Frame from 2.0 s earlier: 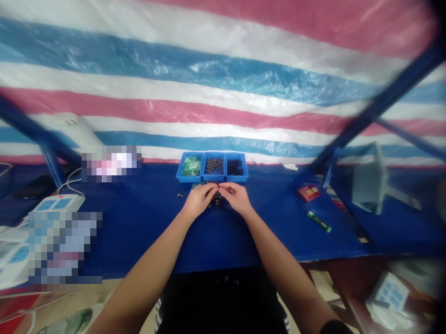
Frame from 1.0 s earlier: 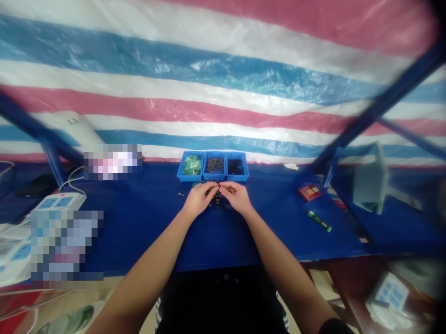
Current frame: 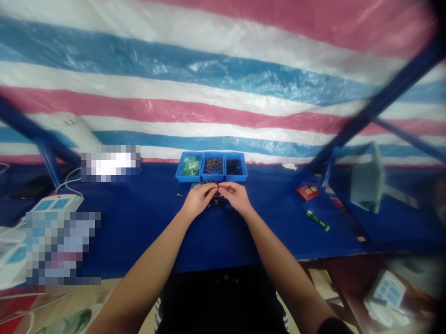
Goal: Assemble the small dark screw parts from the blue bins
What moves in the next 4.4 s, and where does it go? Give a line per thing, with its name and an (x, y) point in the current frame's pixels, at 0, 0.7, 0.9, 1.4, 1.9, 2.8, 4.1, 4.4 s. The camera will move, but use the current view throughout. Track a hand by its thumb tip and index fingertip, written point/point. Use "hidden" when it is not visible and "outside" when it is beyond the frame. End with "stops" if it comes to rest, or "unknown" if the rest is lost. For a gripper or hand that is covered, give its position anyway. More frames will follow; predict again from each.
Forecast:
right hand: (220, 190)/(219, 185) (219, 188)/(221, 173) (225, 186)/(221, 182) (220, 194)/(219, 191) (222, 188)/(219, 185) stops

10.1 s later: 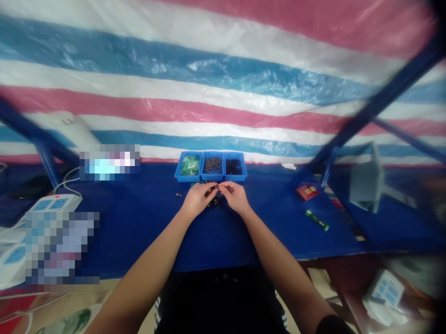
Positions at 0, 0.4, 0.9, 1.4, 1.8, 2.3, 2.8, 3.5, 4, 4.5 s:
small clear bag of green parts: hidden hidden hidden (204, 192) (202, 190) (200, 188) (208, 183) (213, 182) stops
left hand: (216, 191)/(217, 185) (215, 190)/(218, 186) (214, 190)/(217, 188) (201, 184)/(202, 184) (206, 187)/(207, 187) (203, 185)/(204, 182) (207, 184)/(206, 182) stops
right hand: (221, 186)/(219, 186) (222, 185)/(221, 187) (226, 182)/(226, 172) (223, 190)/(219, 187) (216, 193)/(216, 192) (216, 190)/(218, 190) (217, 184)/(217, 184) (219, 180)/(218, 183) (221, 179)/(220, 181) unknown

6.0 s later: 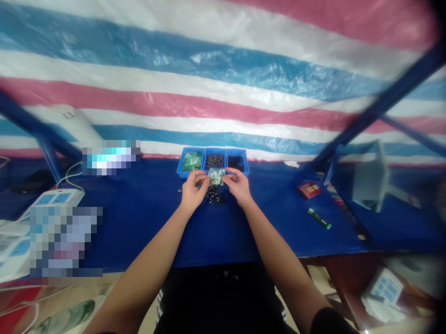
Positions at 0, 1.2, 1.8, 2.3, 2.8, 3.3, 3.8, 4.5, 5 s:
left hand: (209, 181)/(205, 175) (207, 181)/(209, 180) (210, 181)/(207, 173) (210, 182)/(210, 182) (208, 179)/(207, 179) (210, 182)/(209, 180) (209, 181)/(205, 170) (210, 182)/(209, 175) (214, 184)/(213, 180)

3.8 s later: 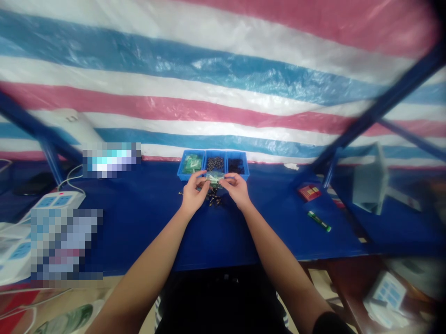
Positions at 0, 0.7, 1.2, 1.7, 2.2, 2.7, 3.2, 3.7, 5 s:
small clear bag of green parts: (215, 180) (215, 183) (218, 186) (196, 172) (185, 164) (193, 166) stops
small clear bag of green parts: hidden hidden hidden (202, 195) (202, 195) (202, 195) (202, 195) (203, 194) (221, 180)
left hand: (210, 183)/(206, 172) (210, 184)/(209, 177) (215, 187)/(213, 182) (199, 177)/(198, 177) (182, 171)/(180, 170) (199, 176)/(199, 167) (198, 174)/(197, 172) (204, 184)/(206, 182) (166, 173)/(169, 180)
right hand: (221, 182)/(225, 178) (222, 182)/(222, 179) (223, 181)/(225, 174) (228, 175)/(226, 178) (225, 179)/(224, 182) (224, 179)/(223, 183) (220, 184)/(219, 186) (221, 184)/(219, 186) (228, 176)/(226, 177)

